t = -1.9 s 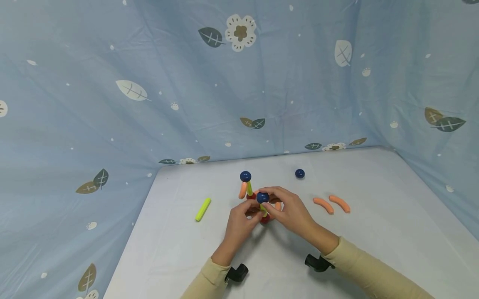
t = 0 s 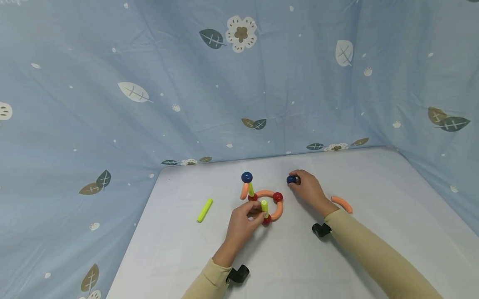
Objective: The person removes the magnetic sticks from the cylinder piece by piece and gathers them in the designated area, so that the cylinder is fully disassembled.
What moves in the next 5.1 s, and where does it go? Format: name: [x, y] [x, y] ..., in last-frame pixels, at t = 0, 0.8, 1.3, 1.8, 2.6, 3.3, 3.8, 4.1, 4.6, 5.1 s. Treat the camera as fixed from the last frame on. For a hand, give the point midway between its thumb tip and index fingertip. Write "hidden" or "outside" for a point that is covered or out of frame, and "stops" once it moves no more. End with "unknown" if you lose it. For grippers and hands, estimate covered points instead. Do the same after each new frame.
right hand: [290, 181] [290, 181] [290, 182] [291, 182] [288, 194] [276, 214] [270, 220] [268, 220] stops

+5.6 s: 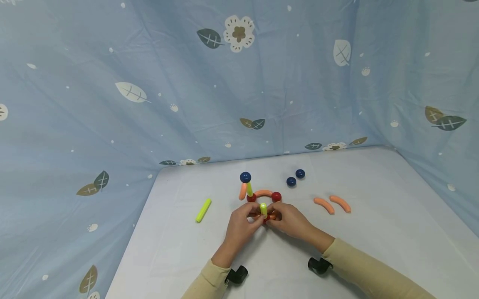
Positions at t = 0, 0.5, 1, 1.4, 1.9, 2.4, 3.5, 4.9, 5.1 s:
straight yellow-green magnetic stick: [264, 210] [265, 212] [265, 213] [265, 214] [265, 215] [266, 217] [241, 208] [190, 205] [188, 207]
left hand: [262, 215] [264, 217] [264, 218] [263, 219] [263, 219] [264, 220] [240, 214] [186, 210] [183, 210]

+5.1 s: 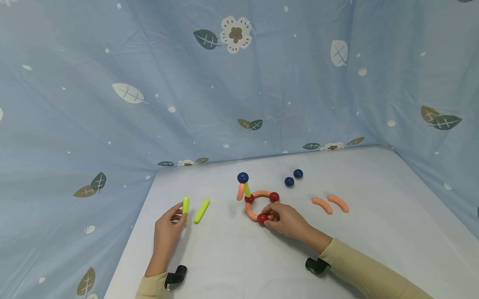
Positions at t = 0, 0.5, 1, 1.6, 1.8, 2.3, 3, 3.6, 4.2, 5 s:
left hand: [181, 211] [180, 213] [181, 216] [181, 216] [181, 216] [180, 215] [185, 210] [203, 205] [223, 195] [236, 192]
right hand: [263, 221] [263, 221] [263, 221] [263, 221] [263, 222] [264, 221] [266, 216] [265, 207] [257, 194] [243, 180]

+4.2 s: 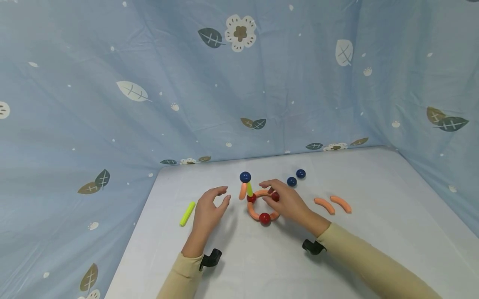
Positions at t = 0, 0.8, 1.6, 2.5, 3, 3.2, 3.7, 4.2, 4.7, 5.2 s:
curved orange magnetic stick: [242, 191] [242, 191] [239, 188] [239, 188] [238, 188] [234, 191] [224, 203] [214, 208] stops
left hand: [226, 194] [238, 191] [239, 190] [239, 187] [237, 188] [235, 190] [223, 203] [213, 208] stops
right hand: [260, 194] [245, 180] stops

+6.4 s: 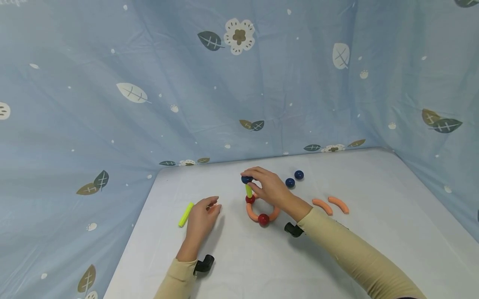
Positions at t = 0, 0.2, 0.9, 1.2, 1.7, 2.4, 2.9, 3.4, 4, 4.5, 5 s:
blue magnetic ball: [247, 179] [247, 179] [247, 179] [246, 179] [247, 179] [257, 176] [275, 175] [278, 176] stops
left hand: [217, 203] [222, 200] [241, 191] [246, 189] stops
right hand: [243, 182] [243, 182] [243, 181] [243, 181] [244, 181] [255, 178] [272, 177] [276, 178] stops

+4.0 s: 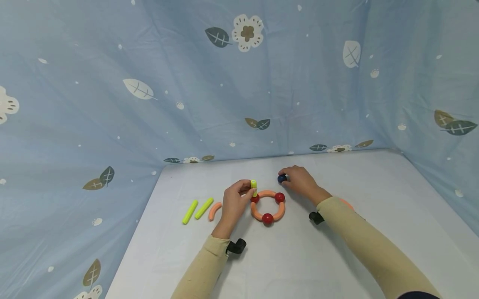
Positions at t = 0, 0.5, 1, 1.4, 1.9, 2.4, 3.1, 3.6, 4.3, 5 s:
left hand: [254, 188] [254, 188] [253, 188] [254, 188] [253, 188] [253, 189] [252, 198] stops
right hand: [281, 180] [281, 180] [281, 180] [282, 180] [282, 183] [279, 191] [269, 196] [261, 194] [251, 190] [253, 194]

